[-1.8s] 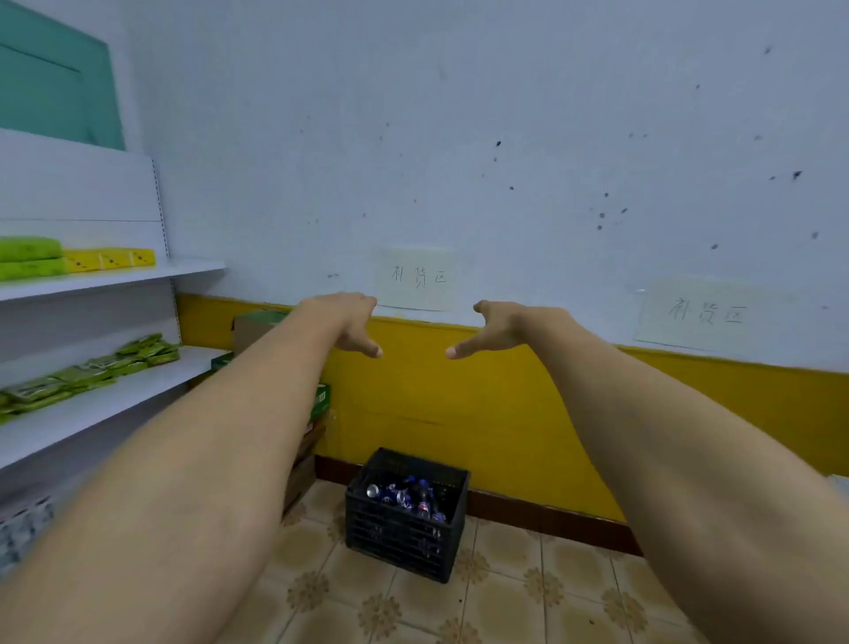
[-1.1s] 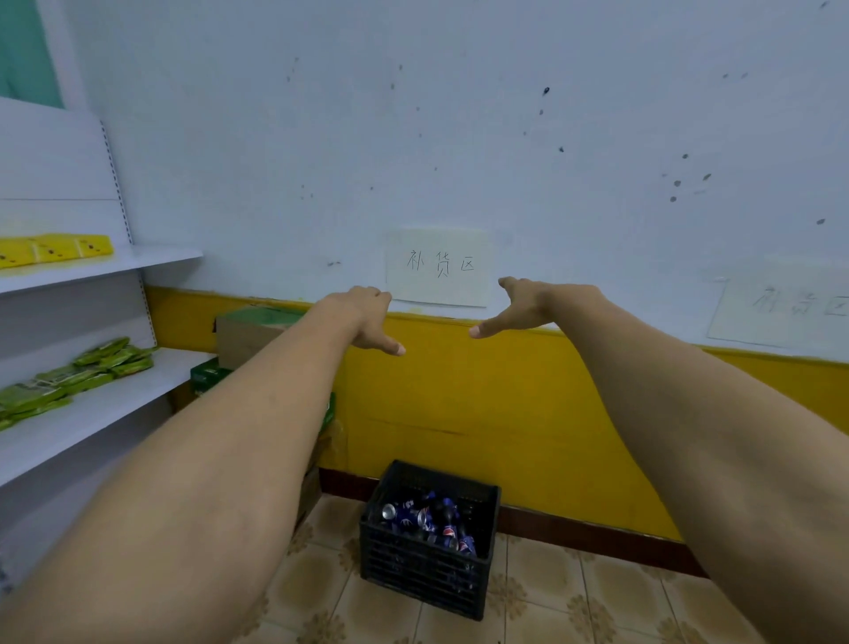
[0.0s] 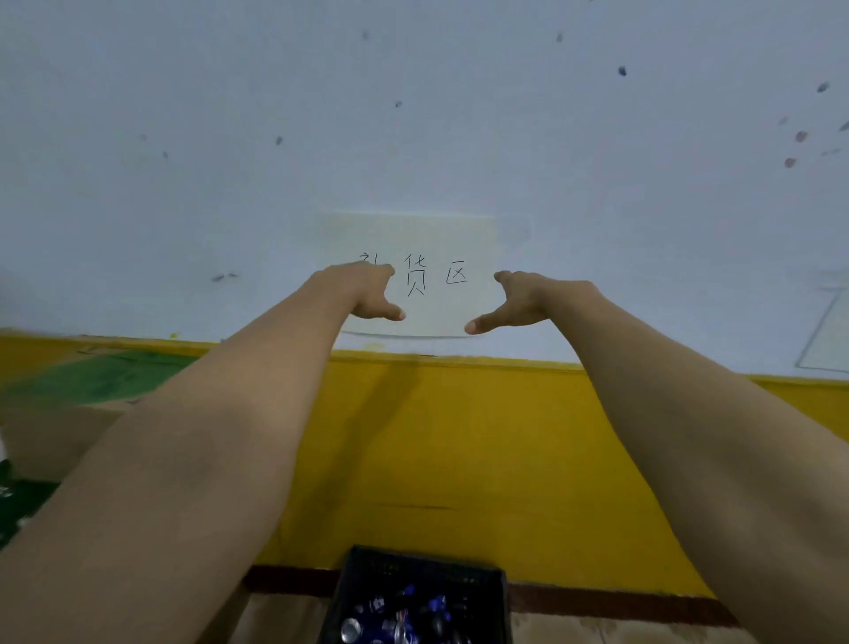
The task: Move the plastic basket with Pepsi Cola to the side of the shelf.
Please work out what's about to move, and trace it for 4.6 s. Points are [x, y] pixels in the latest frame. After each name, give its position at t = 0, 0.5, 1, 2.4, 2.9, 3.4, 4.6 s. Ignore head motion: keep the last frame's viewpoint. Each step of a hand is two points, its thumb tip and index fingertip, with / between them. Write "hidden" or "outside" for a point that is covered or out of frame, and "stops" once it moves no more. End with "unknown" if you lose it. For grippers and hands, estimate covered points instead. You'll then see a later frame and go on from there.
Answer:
black plastic basket: [417, 611] [417, 611] [417, 611] [423, 639] [422, 637] [420, 636] [419, 627]
left hand: [402, 314]/[387, 269] [415, 360]/[411, 335] [390, 479]/[385, 476] [351, 610]/[347, 612] [357, 608]/[347, 608] [360, 597]/[354, 606] [348, 587]/[337, 593]
right hand: [465, 326]/[500, 276] [482, 370]/[523, 349] [502, 497]/[534, 496] [482, 603]/[491, 631] [478, 617]/[490, 632] [481, 614]/[495, 631] [485, 597]/[500, 620]

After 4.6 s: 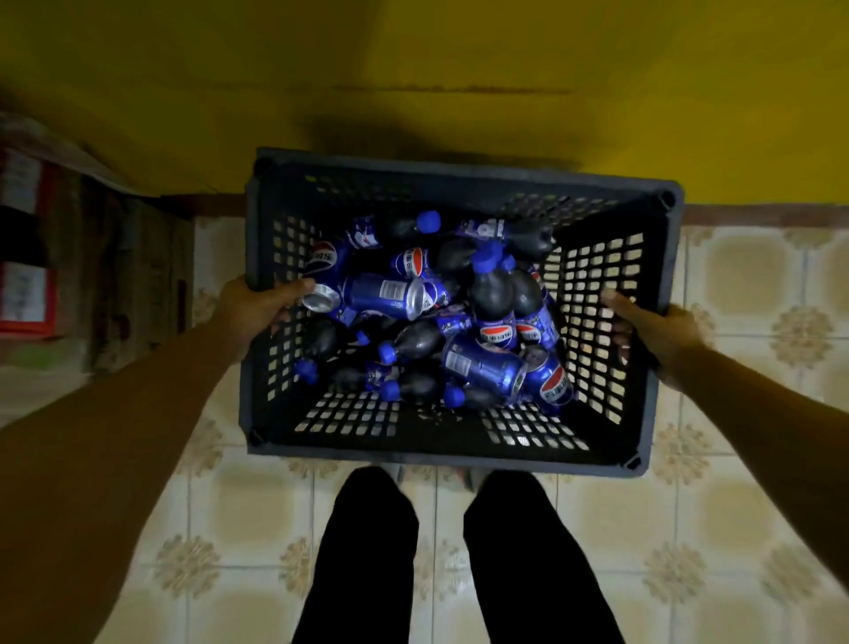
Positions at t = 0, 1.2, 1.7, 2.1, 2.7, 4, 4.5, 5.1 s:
black plastic basket: [458, 315] outside outside outside outside outside outside outside
left hand: [313, 282]/[296, 287] [463, 429]/[421, 438] outside outside outside unknown
right hand: [604, 298]/[612, 315] outside outside outside outside outside outside outside

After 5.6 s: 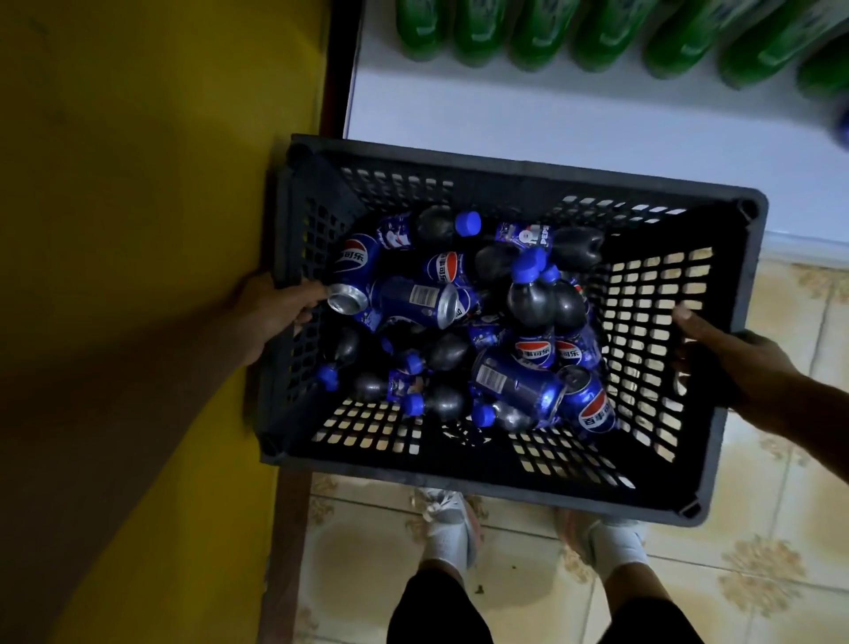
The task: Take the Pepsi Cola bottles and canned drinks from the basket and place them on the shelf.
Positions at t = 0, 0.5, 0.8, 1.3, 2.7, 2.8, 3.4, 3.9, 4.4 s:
Pepsi bottle with blue cap: [531, 299] [531, 299] [531, 299] [552, 301] hidden hidden hidden hidden hidden
left hand: [332, 287]/[317, 289] [324, 305]/[280, 276] [464, 360]/[428, 322] [553, 364]/[501, 313] unknown
right hand: [679, 315]/[677, 334] [664, 320]/[713, 334] [567, 336]/[624, 306] [525, 323]/[565, 288] unknown

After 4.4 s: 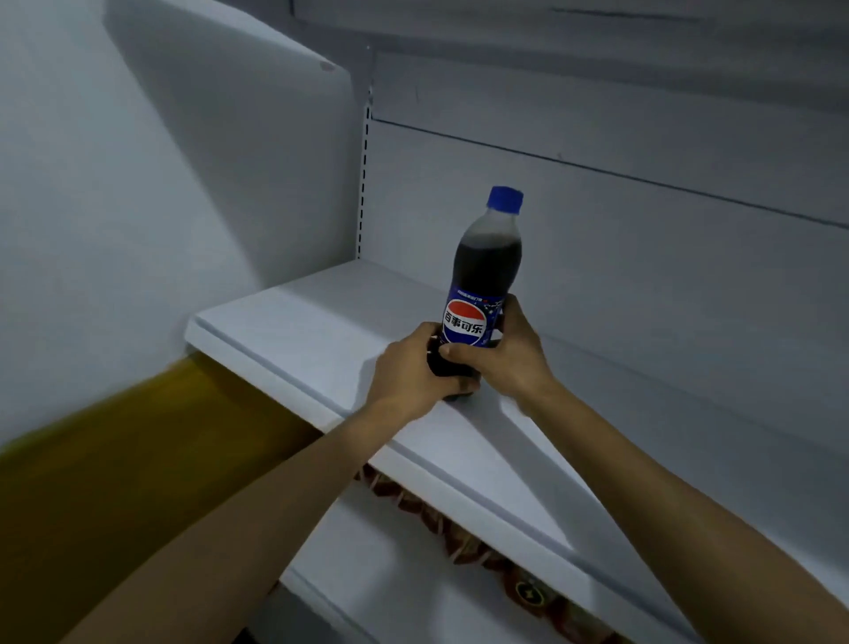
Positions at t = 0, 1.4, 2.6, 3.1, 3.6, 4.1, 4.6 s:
Pepsi bottle with blue cap: [476, 295] [507, 258] hidden hidden hidden hidden hidden
left hand: [478, 380]/[448, 329] [493, 337]/[476, 286] outside outside outside outside outside
right hand: [442, 349]/[480, 297] [491, 292]/[529, 293] outside outside outside outside outside

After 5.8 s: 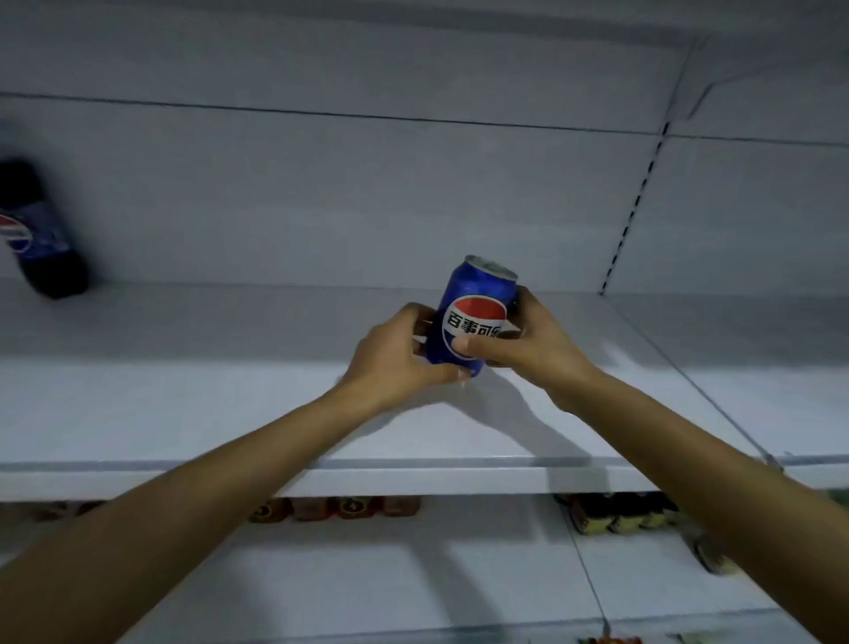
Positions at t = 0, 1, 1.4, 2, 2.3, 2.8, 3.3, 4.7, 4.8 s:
blue Pepsi can: [471, 316] [501, 266] stops
left hand: [474, 371]/[443, 319] [517, 300]/[483, 278] [505, 301]/[475, 273] [306, 342]/[244, 296] outside outside outside outside outside
right hand: [454, 345]/[479, 294] [495, 294]/[511, 263] [494, 296]/[513, 262] [330, 315]/[376, 247] outside outside outside outside outside

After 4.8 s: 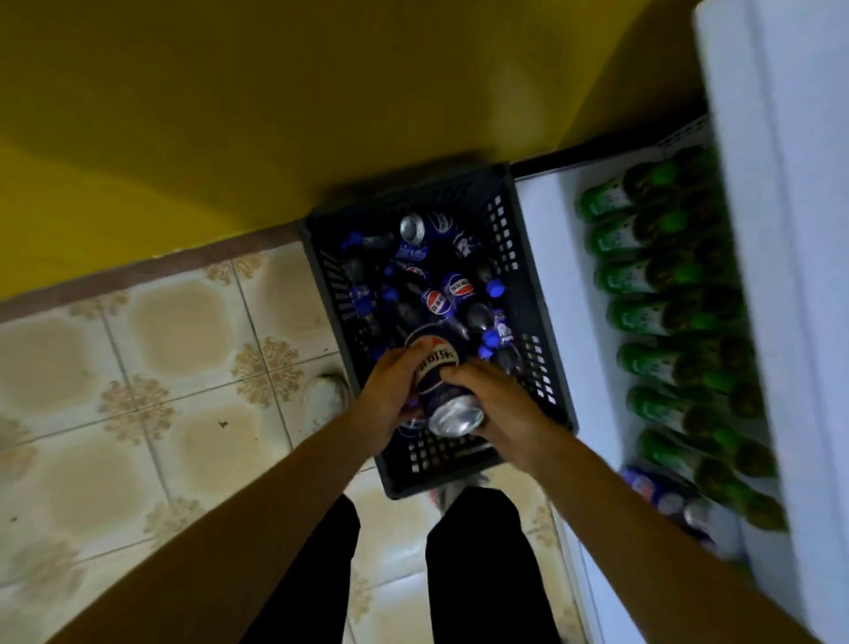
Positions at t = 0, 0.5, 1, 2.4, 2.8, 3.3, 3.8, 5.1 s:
blue Pepsi can: [442, 381] outside hidden hidden hidden hidden hidden hidden
left hand: [430, 341]/[435, 353] [478, 600]/[456, 525] unknown
right hand: [440, 376]/[433, 367] outside unknown

